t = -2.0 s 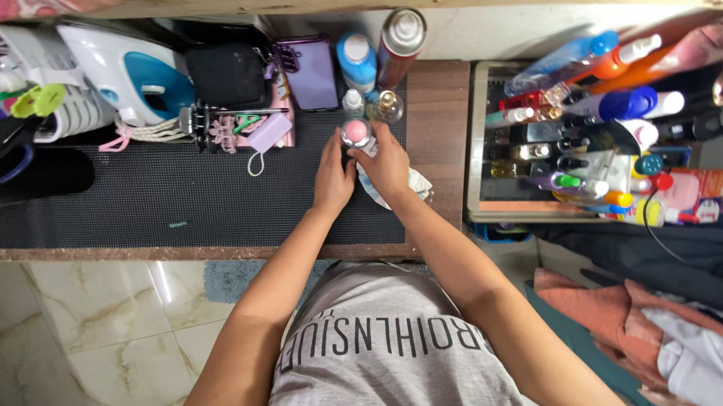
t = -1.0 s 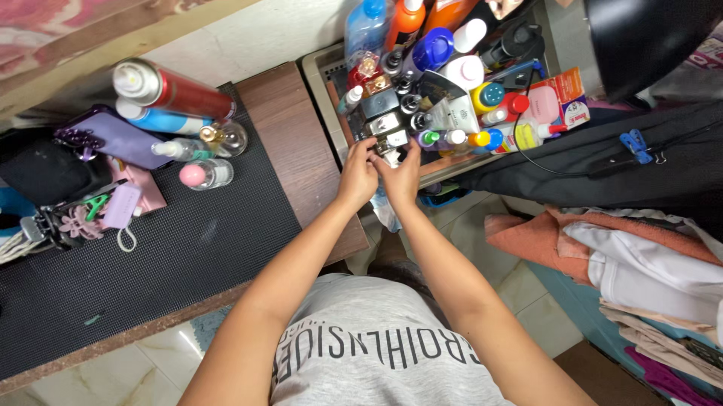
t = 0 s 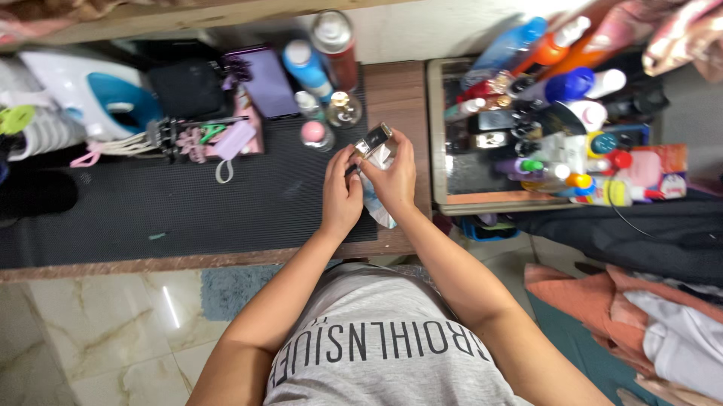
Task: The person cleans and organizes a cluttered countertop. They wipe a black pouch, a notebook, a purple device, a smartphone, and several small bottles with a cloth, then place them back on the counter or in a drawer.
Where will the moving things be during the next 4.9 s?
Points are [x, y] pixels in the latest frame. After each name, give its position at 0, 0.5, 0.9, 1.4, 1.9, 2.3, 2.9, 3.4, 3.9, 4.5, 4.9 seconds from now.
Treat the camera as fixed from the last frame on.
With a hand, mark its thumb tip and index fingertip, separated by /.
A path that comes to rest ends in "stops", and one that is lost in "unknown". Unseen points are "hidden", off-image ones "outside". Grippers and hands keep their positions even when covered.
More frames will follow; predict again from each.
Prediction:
white and blue cloth: [378, 197] [362, 203] [400, 197] [442, 215] [439, 212] [396, 213] [382, 203] [362, 213] [420, 218] [467, 236] [496, 232]
yellow rectangular perfume bottle: [374, 140] [343, 141] stops
square silver-topped perfume bottle: [483, 141] [483, 141] [483, 141] [470, 150] [460, 155] [390, 155] [352, 159] [333, 162] [341, 153] stops
left hand: [356, 176]/[351, 146] [331, 180]/[323, 152] [358, 189]/[335, 161] [448, 164]/[456, 139] [435, 175]/[445, 148] [373, 191]/[368, 159] [341, 195]/[325, 159] [318, 189]/[307, 154] [387, 212]/[382, 185] [483, 195]/[494, 172] [509, 202]/[525, 177]
right hand: [360, 160]/[391, 131] [329, 161]/[360, 134] [400, 165]/[414, 155] [456, 163]/[503, 150] [448, 164]/[487, 147] [377, 175]/[411, 141] [356, 178]/[366, 131] [339, 178]/[352, 144] [434, 182]/[440, 178] [504, 197]/[520, 197] [524, 205]/[554, 199]

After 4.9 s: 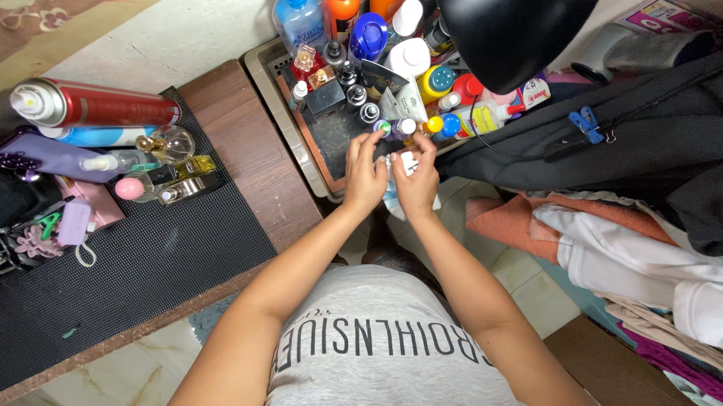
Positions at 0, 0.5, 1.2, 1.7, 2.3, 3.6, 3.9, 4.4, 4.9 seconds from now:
white and blue cloth: [398, 186] [406, 180] [295, 237] [261, 249] [265, 240] [266, 232] [266, 232] [228, 261] [212, 272]
purple bottle with white cap: [403, 129] [405, 141] [248, 232] [181, 244] [169, 233] stops
purple bottle with green cap: [382, 129] [382, 129] [382, 129] [382, 129] [382, 129] [386, 136] [353, 156] [236, 204] [204, 227]
left hand: [380, 159]/[379, 130] [382, 161]/[395, 133] [256, 240]/[233, 223] [194, 250]/[166, 243] [209, 249]/[185, 250] [374, 169]/[372, 135] [339, 191]/[335, 160] [244, 250]/[230, 229] [208, 268]/[190, 248]
right hand: [394, 155]/[417, 136] [399, 147]/[407, 132] [252, 244]/[231, 226] [203, 260]/[201, 241] [222, 252]/[213, 222] [380, 146]/[392, 124] [350, 166]/[355, 143] [237, 220]/[228, 197] [203, 242]/[188, 222]

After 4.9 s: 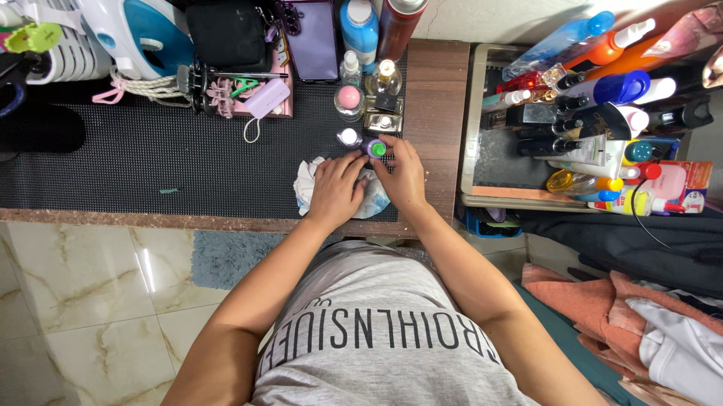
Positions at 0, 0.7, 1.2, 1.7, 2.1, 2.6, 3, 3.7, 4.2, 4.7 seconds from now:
amber bottle with orange cap: [583, 183] [583, 183] [583, 183] [574, 196] [549, 190] [437, 153] [392, 154] [401, 159] stops
small blue-capped bottle: [598, 194] [598, 194] [598, 194] [598, 194] [598, 194] [598, 194] [598, 194] [598, 194] [598, 194] [580, 205]
left hand: [363, 183]/[365, 158] [377, 187]/[380, 167] [492, 206]/[509, 193] [541, 220]/[565, 209] [520, 211]/[544, 190] [411, 192]/[422, 161] [371, 187]/[376, 156] [417, 202]/[424, 190] [524, 222]/[543, 215] [552, 225]/[578, 213]
right hand: [375, 160]/[381, 137] [403, 156]/[409, 145] [566, 196]/[602, 191] [590, 203]/[612, 198] [562, 198]/[585, 193] [443, 163]/[457, 147] [392, 157]/[404, 144] [441, 168]/[457, 155] [569, 214]/[601, 205] [579, 213]/[615, 197]

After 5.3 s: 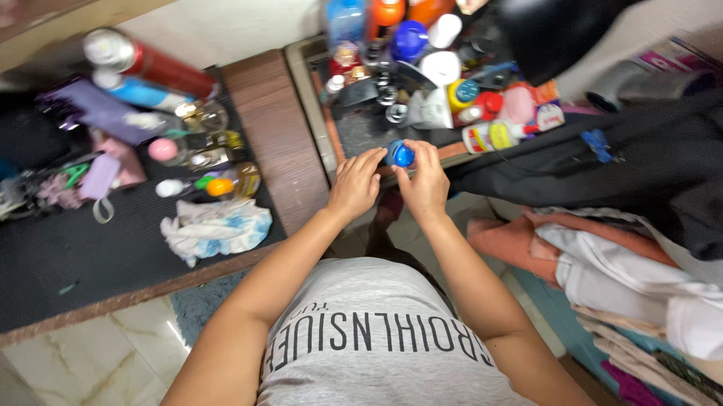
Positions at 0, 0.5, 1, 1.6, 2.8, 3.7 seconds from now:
small blue-capped bottle: [399, 155] [296, 166] [280, 175] stops
small black spray bottle: [394, 115] [394, 115] [394, 115] [394, 115] [277, 150] [242, 150]
left hand: [376, 178]/[383, 151] [291, 208]/[280, 179] [280, 220]/[275, 203] [361, 177]/[366, 157] [283, 207]/[266, 173] [284, 205]/[270, 169]
right hand: [395, 169]/[407, 144] [292, 185]/[288, 158] [274, 194]/[262, 165] [398, 131]/[411, 98] [281, 160]/[275, 144] [294, 154]/[285, 128]

